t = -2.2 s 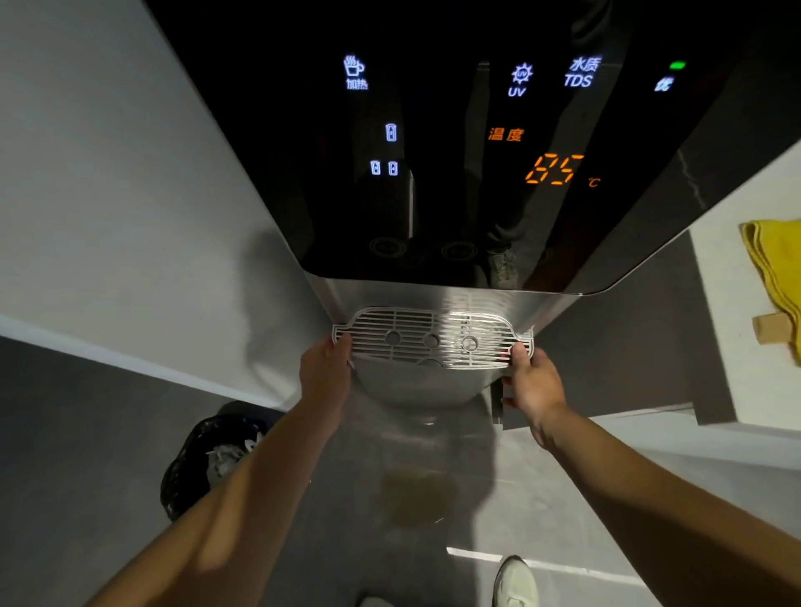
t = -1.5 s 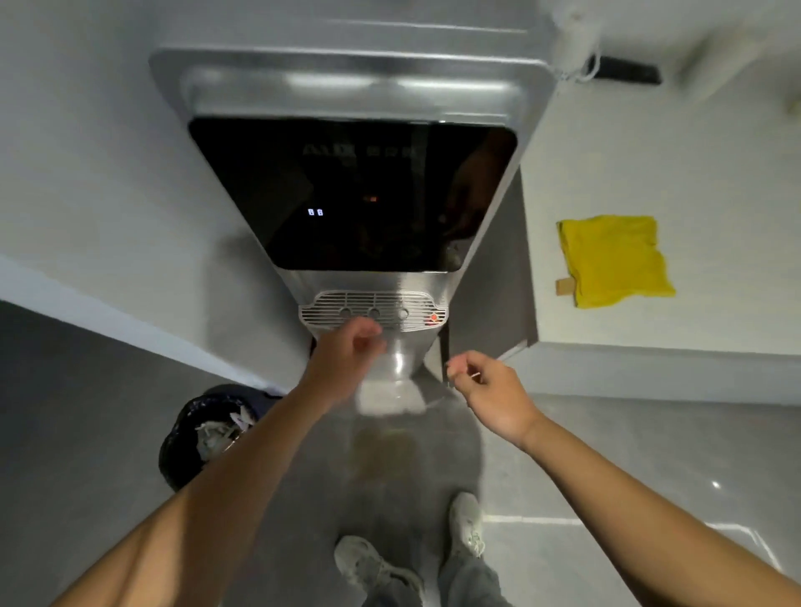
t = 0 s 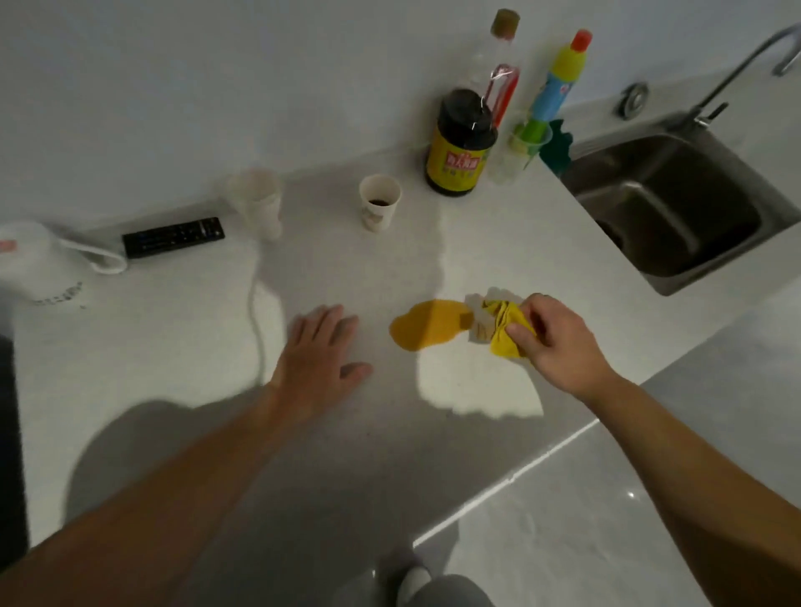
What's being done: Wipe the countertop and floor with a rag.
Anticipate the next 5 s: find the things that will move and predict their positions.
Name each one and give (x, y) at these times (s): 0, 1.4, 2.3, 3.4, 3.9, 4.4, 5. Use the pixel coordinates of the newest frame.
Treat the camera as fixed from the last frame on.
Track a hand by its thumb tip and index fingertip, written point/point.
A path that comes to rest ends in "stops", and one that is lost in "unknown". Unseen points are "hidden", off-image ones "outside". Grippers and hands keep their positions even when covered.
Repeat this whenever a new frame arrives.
yellow rag: (507, 328) (477, 324) (488, 362) (360, 358) (406, 350) (317, 365) (434, 349)
left hand: (364, 367)/(350, 323) (365, 350)/(356, 306) (351, 344)/(353, 309) (395, 331)/(359, 307) (445, 356)/(451, 315) (385, 341)/(326, 330) (476, 367)/(470, 317)
right hand: (509, 327)/(528, 330) (455, 334)/(455, 298) (458, 386)/(451, 340) (524, 322)/(534, 290) stops

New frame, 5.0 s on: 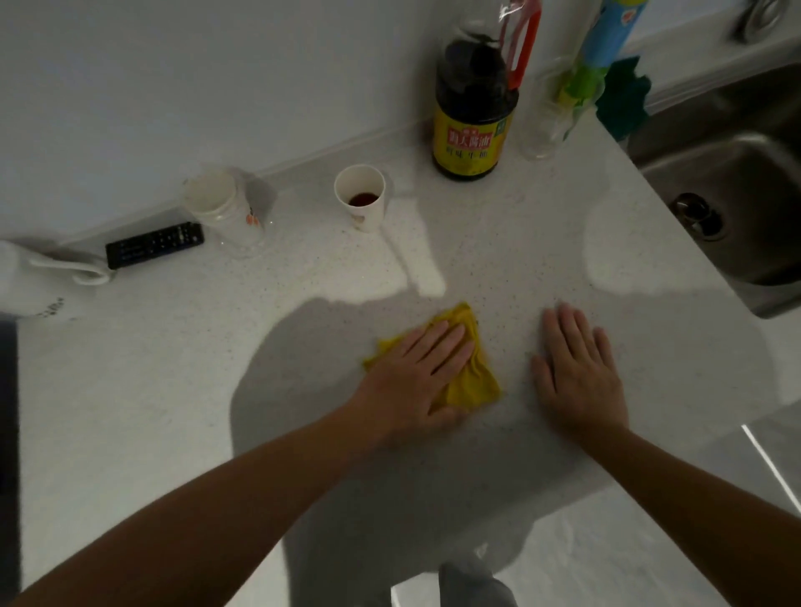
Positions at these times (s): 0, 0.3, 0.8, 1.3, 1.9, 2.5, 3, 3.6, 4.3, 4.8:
yellow rag: (438, 363) (344, 410) (378, 295) (352, 397) (443, 444) (476, 291) (392, 473) (597, 412) outside outside
left hand: (464, 407)/(465, 341) (372, 435)/(345, 377) (408, 312)/(388, 264) (379, 429)/(358, 366) (457, 490)/(464, 421) (506, 314)/(488, 263) (415, 517)/(408, 442) (622, 459)/(622, 406) outside outside
right hand: (538, 354)/(556, 311) (538, 354)/(556, 311) (539, 354)/(556, 310) (541, 353)/(555, 311) (570, 353)/(563, 322) (583, 365)/(574, 318) (615, 400)/(609, 351) (682, 448)/(685, 439) outside outside

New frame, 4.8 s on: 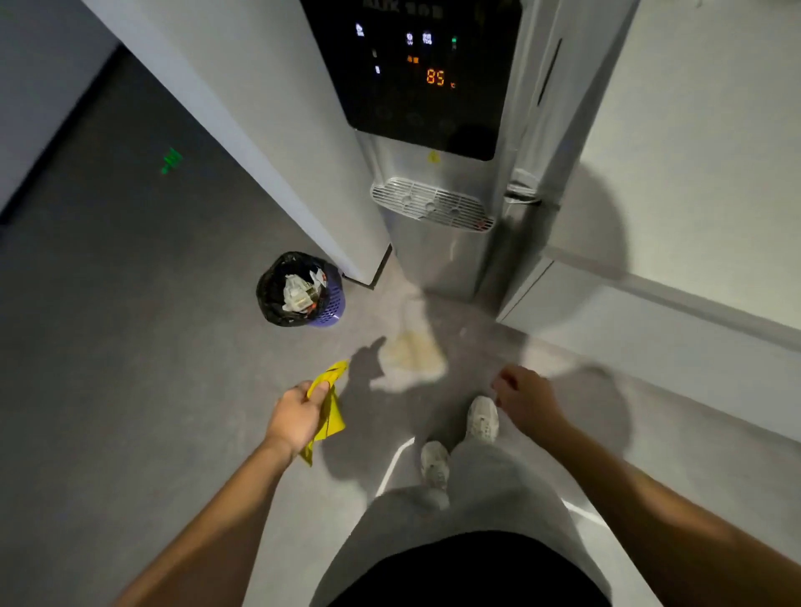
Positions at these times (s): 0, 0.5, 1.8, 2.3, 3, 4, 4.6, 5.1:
yellow rag: (325, 407) (320, 371) (370, 356) (416, 344) (415, 330) (433, 339) (388, 368) (453, 363)
left hand: (324, 386)/(327, 405) (318, 347)/(321, 368) (374, 367)/(375, 354) (417, 360)/(428, 343) (421, 346)/(427, 327) (437, 357)/(445, 339) (388, 385)/(399, 368) (451, 381)/(466, 366)
right hand: (500, 384)/(498, 399) (411, 363)/(407, 372) (448, 389)/(467, 383) (451, 392)/(469, 384) (451, 392)/(469, 383) (468, 419)/(482, 409) stops

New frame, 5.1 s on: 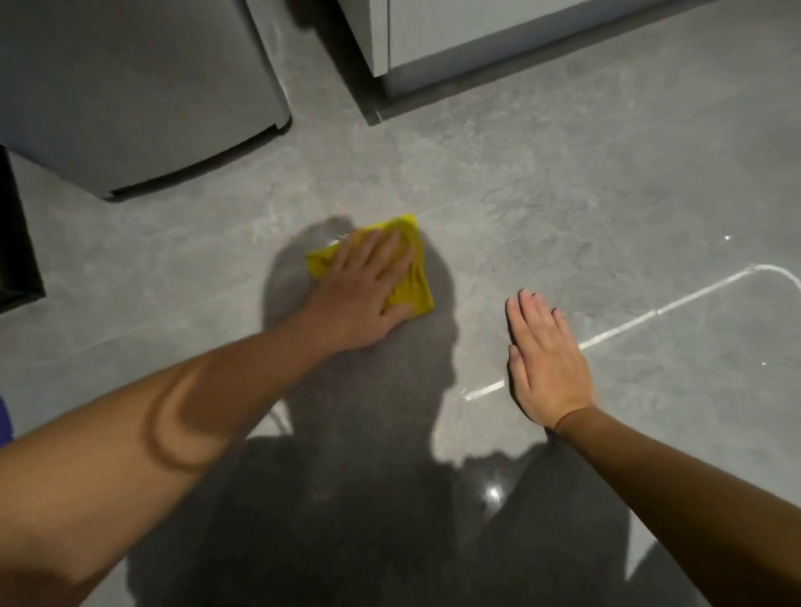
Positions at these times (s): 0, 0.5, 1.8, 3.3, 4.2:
yellow rag: (376, 269) (281, 437) (259, 427) hidden hidden
left hand: (409, 308)/(407, 252) (304, 483)/(310, 413) (250, 429)/(240, 425) unknown
right hand: (516, 346)/(517, 301) (512, 346)/(515, 300) (516, 369)/(514, 327) unknown

